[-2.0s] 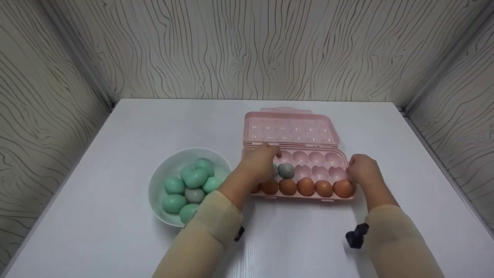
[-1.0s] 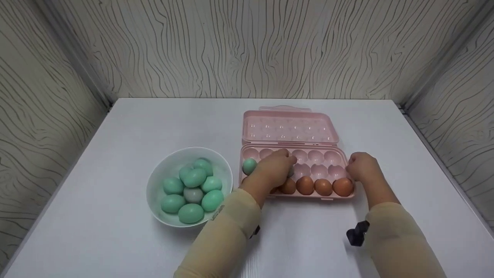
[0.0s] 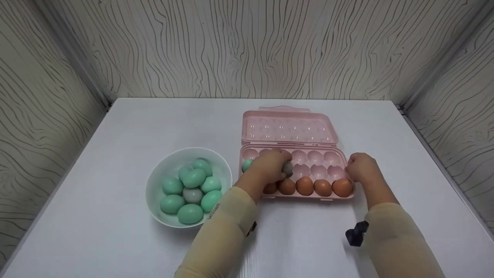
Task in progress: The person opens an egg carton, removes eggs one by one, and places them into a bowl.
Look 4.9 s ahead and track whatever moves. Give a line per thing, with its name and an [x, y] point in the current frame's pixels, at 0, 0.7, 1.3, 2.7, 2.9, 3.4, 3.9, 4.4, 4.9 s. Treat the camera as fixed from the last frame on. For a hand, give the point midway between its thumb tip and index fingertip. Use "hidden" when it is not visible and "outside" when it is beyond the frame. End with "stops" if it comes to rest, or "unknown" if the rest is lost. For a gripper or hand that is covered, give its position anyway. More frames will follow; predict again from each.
grey-green egg: [287, 166] [283, 158] [277, 152] [215, 163] [214, 164] [215, 170] stops

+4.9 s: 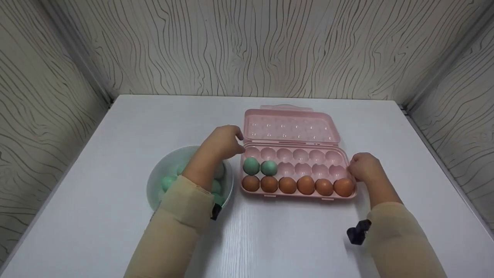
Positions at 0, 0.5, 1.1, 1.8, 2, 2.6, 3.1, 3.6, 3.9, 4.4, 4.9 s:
green egg: [269, 168] [269, 168] hidden hidden hidden hidden [275, 151] [255, 138] [235, 135] [209, 139] [193, 147]
left hand: [249, 152] [272, 160] [280, 171] [278, 179] [279, 178] [284, 174] [284, 157] [263, 145] [244, 141] [218, 144] [201, 152]

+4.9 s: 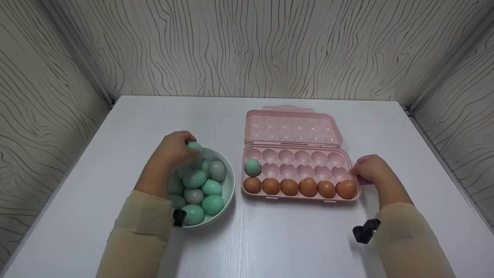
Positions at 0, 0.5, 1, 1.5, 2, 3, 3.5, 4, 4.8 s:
green egg: [194, 149] [193, 158] stops
left hand: [203, 154] [199, 162] [196, 164] [200, 153] [224, 147] [261, 161] [265, 173] stops

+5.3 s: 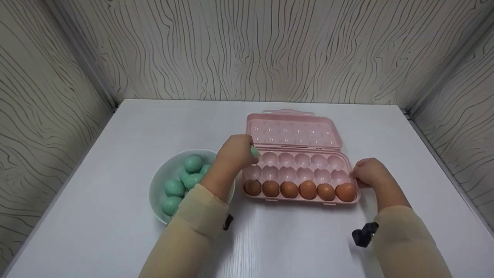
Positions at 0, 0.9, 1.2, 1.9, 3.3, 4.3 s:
green egg: [254, 153] [203, 149] [185, 154] [178, 168] [178, 171] [174, 171]
left hand: [260, 159] [211, 155] [192, 159] [182, 171] [188, 162] [232, 146]
right hand: [358, 182] [357, 182] [358, 182] [358, 181] [357, 182] [348, 184]

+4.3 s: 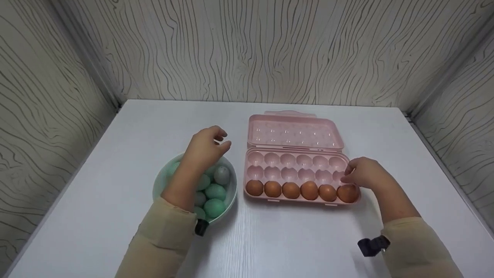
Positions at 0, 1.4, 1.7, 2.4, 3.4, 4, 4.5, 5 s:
brown egg: [348, 193] [342, 195] [339, 186] [333, 162] [302, 157] [286, 160] [279, 156] [257, 154]
left hand: [234, 146] [256, 156] [257, 158] [263, 164] [289, 160] [297, 162] [289, 161] [268, 160]
right hand: [349, 186] [346, 197] unknown

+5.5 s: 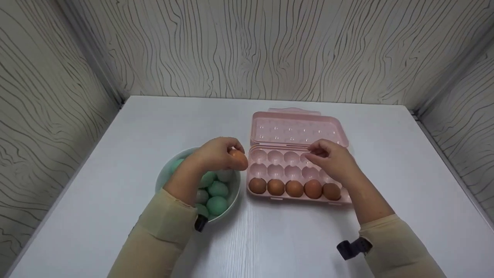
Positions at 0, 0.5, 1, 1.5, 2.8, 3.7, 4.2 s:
brown egg: [237, 160] [232, 176] [229, 186] stops
left hand: [250, 168] [240, 181] [239, 193] [236, 198] [254, 158] [261, 163] [262, 164]

